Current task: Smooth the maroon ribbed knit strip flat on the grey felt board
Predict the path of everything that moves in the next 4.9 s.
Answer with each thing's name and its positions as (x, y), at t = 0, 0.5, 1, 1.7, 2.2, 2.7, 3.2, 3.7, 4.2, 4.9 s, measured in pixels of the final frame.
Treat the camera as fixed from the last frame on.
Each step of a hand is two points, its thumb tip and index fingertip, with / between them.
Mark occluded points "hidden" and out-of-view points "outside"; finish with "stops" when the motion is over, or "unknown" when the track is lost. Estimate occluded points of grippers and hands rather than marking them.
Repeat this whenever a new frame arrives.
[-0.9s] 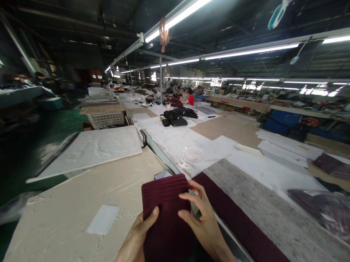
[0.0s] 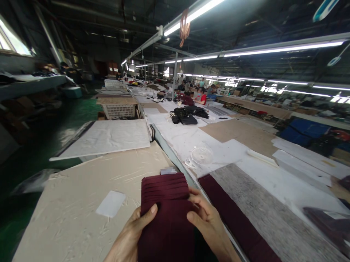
stack of maroon fabric pieces: (166, 217) (167, 214) (166, 216) (173, 225) (165, 216) (163, 214) (164, 216) (164, 221) (165, 218) (166, 221)
left hand: (158, 205)/(160, 202) (160, 208)/(162, 202) (160, 208)/(163, 201) (170, 222)/(176, 214) (159, 210)/(162, 201) (159, 213)/(161, 204) (159, 212)/(162, 200) (160, 217)/(163, 204) (159, 214)/(162, 203) (160, 221)/(165, 206)
right hand: (189, 213)/(184, 206) (180, 213)/(172, 202) (179, 215)/(173, 206) (177, 220)/(178, 211) (180, 218)/(176, 226) (178, 215)/(175, 225) (182, 212)/(181, 195) (184, 205)/(185, 216) (183, 204)/(183, 202) (186, 197)/(181, 184)

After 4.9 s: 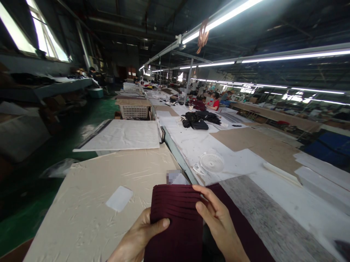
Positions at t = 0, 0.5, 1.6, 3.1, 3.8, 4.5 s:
stack of maroon fabric pieces: (176, 223) (173, 220) (169, 224) (188, 226) (237, 227) outside
left hand: (171, 221)/(176, 208) (168, 218)/(173, 206) (147, 187)/(159, 184) (182, 212)/(176, 190) (235, 221)/(229, 212) outside
right hand: (197, 202)/(193, 188) (196, 202)/(191, 189) (184, 220)/(177, 210) (199, 216)/(197, 213) (253, 229)/(250, 230) outside

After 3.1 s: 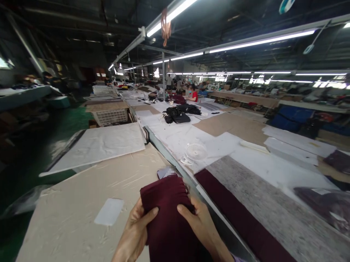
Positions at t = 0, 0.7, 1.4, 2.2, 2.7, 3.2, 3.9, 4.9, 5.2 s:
stack of maroon fabric pieces: (170, 217) (218, 202) outside outside outside outside outside stops
left hand: (160, 206)/(155, 186) (215, 198)/(211, 192) outside outside (284, 258)/(284, 258) (279, 260)/(283, 260) (277, 260)/(284, 261) stops
right hand: (179, 204)/(178, 203) (231, 200)/(229, 201) outside outside outside outside outside outside outside

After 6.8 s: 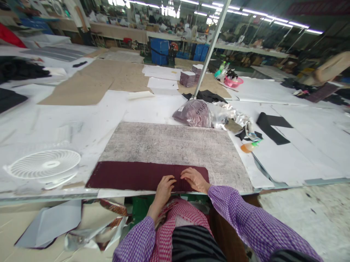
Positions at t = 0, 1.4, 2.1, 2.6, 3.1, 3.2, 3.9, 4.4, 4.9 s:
left hand: (175, 185)/(176, 181) (181, 182)/(177, 181) (181, 182)/(177, 180) (177, 180)/(175, 179) (177, 180)/(175, 179) (177, 180)/(175, 179) (177, 180)/(175, 179) (180, 180)/(176, 180) (180, 180)/(176, 180)
right hand: (186, 177)/(182, 178) (181, 170)/(180, 165) (185, 170)/(187, 167) (193, 170)/(194, 168) (193, 170)/(193, 167) (193, 170)/(193, 167) (193, 170)/(193, 167) (192, 169)/(194, 167) (183, 169)/(179, 165)

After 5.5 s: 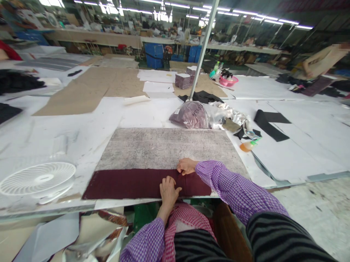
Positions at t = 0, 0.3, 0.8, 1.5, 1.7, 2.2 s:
left hand: (179, 185)/(175, 185) (179, 185)/(175, 185) (175, 185)/(174, 184) (180, 186)/(175, 184) (181, 190)/(185, 182) (185, 197)/(192, 190)
right hand: (181, 175)/(180, 172) (192, 174)/(193, 170) (195, 174)/(195, 172) (195, 174)/(195, 170) (194, 171)/(195, 166) (192, 178)/(192, 167)

